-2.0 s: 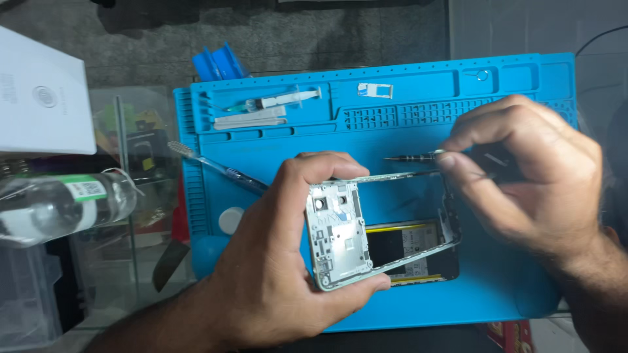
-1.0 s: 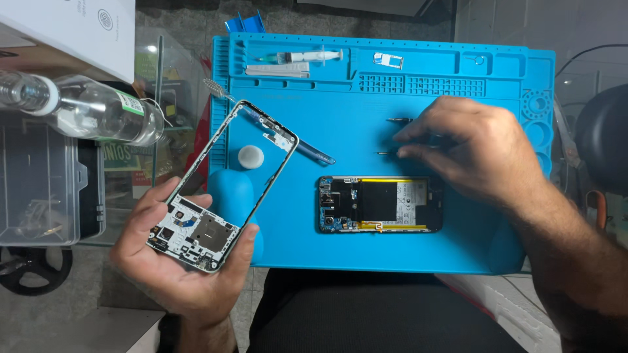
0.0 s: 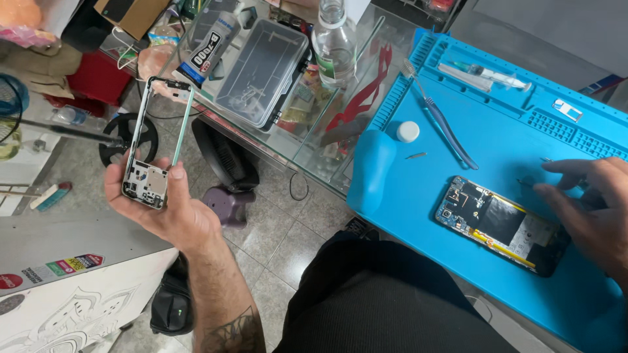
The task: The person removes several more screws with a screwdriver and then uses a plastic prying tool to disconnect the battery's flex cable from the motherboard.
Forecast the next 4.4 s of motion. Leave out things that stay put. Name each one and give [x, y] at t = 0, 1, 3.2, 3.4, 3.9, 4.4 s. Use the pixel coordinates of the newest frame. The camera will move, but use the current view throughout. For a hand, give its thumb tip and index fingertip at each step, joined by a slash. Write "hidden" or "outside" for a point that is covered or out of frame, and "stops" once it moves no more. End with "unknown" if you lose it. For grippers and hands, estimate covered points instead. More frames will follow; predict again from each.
phone midframe housing: [158, 143] [144, 17] hidden hidden hidden hidden
left hand: [173, 176]/[117, 176] [167, 55]/[105, 40] [262, 151]/[238, 135] [364, 177]/[356, 166] [427, 179]/[425, 176] [474, 143]/[461, 168]
right hand: [540, 197]/[550, 172] [346, 191]/[343, 158] [589, 261]/[604, 248] [579, 246]/[591, 226] [563, 231]/[584, 213] [566, 228]/[582, 217]

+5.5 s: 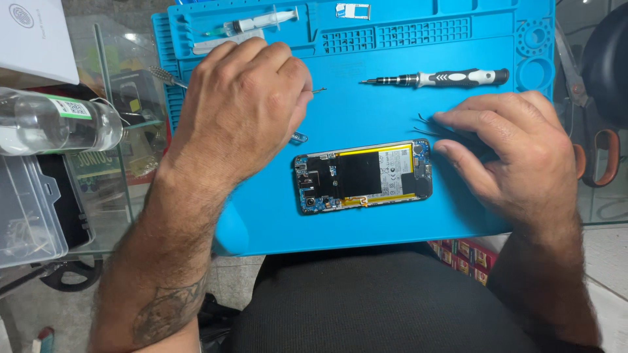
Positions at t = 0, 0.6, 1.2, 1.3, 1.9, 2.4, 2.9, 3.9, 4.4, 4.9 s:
left hand: [311, 89]/[291, 98] [305, 84]/[288, 95] [312, 95]/[297, 84] [312, 98]/[299, 83] [317, 99]/[301, 80] [319, 100]/[303, 84] [320, 92]/[303, 89] [311, 189]/[286, 176] [158, 321]/[169, 340] outside
right hand: [437, 144]/[444, 123] [437, 142]/[445, 122] [418, 203]/[409, 188] [398, 221]/[384, 200] [385, 207]/[377, 201] [392, 214]/[370, 204] [441, 170]/[449, 178] [507, 245]/[488, 256] [484, 199]/[481, 209] unknown

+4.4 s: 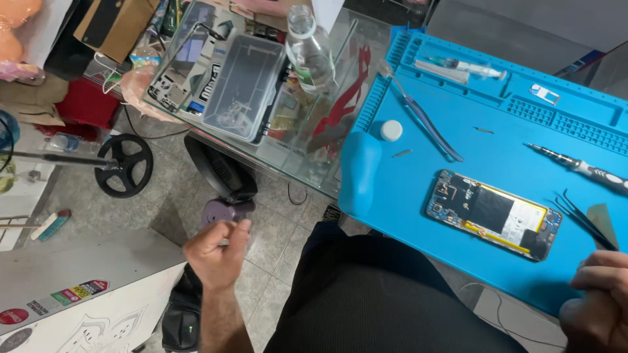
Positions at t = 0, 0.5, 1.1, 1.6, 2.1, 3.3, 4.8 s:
smartphone in orange-edged case: [190, 51] [190, 51] [179, 21] outside [158, 106] outside [511, 218]
left hand: [246, 227]/[241, 249] [142, 19]/[117, 12] [189, 34]/[177, 35] [163, 17]/[152, 22] [154, 69]/[153, 84] [576, 191]/[573, 200] [475, 191]/[594, 154]

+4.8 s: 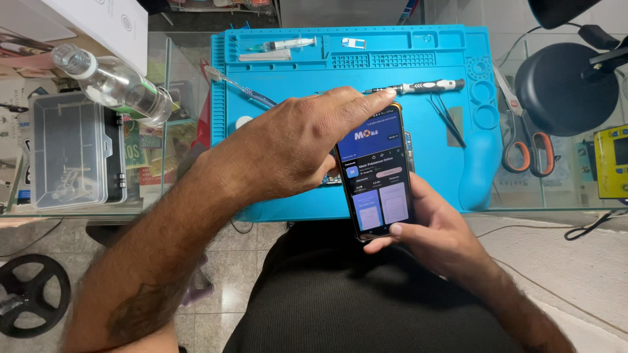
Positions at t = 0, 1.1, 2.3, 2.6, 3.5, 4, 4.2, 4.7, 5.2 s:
smartphone in orange-edged case: [375, 172] [367, 118] [372, 119] [367, 122] [387, 166] [400, 185] [403, 192] [403, 191] [409, 175]
left hand: [337, 163]/[391, 97] [325, 120]/[354, 43] [347, 60]/[363, 48] [355, 82]/[355, 59] [351, 218]/[333, 129] [354, 243]/[327, 146] [349, 252]/[328, 149] [357, 255]/[328, 150] [364, 238]/[333, 137]
right hand: [391, 235]/[380, 170] [379, 186]/[370, 131] [401, 149]/[369, 133] [398, 142]/[364, 133] [440, 211]/[430, 135] [450, 246]/[483, 151] [455, 251]/[490, 165] [460, 251]/[489, 168] [459, 231]/[491, 158]

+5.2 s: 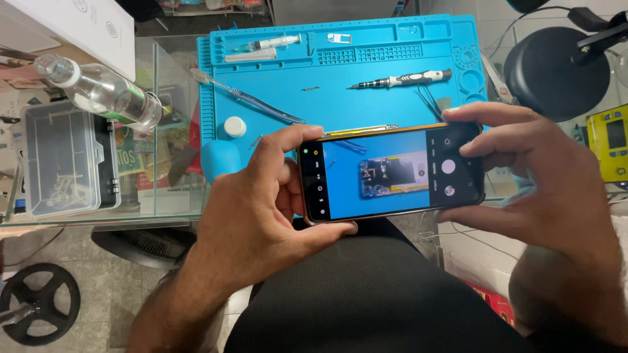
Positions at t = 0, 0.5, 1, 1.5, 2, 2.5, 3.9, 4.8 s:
smartphone in orange-edged case: [391, 173] [403, 166] [405, 162] [404, 162] [405, 162] [408, 166] [403, 192] [412, 201]
left hand: [348, 237]/[313, 138] [363, 230]/[333, 135] [368, 224]/[337, 133] [368, 223]/[338, 133] [369, 223]/[338, 132] [371, 228]/[342, 137] [366, 246]/[341, 165] [367, 254]/[347, 174]
right hand: [444, 225]/[471, 152] [452, 218]/[478, 149] [451, 209]/[482, 147] [449, 208]/[482, 146] [451, 210]/[481, 148] [455, 217]/[484, 153] [445, 239]/[470, 187] [454, 246]/[479, 200]

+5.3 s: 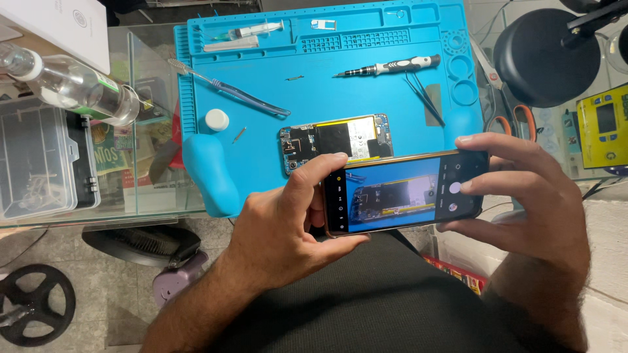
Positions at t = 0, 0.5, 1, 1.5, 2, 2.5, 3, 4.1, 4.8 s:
smartphone in orange-edged case: [404, 192] [404, 193] [404, 194] [404, 194] [404, 194] [404, 194] [395, 190] stops
right hand: [448, 237]/[472, 188] [451, 238]/[471, 188] [451, 240]/[471, 189] [452, 241]/[469, 190] [451, 241]/[468, 193] [451, 242]/[469, 191] [437, 233]/[454, 188] [430, 233]/[447, 191] [429, 232]/[445, 192]

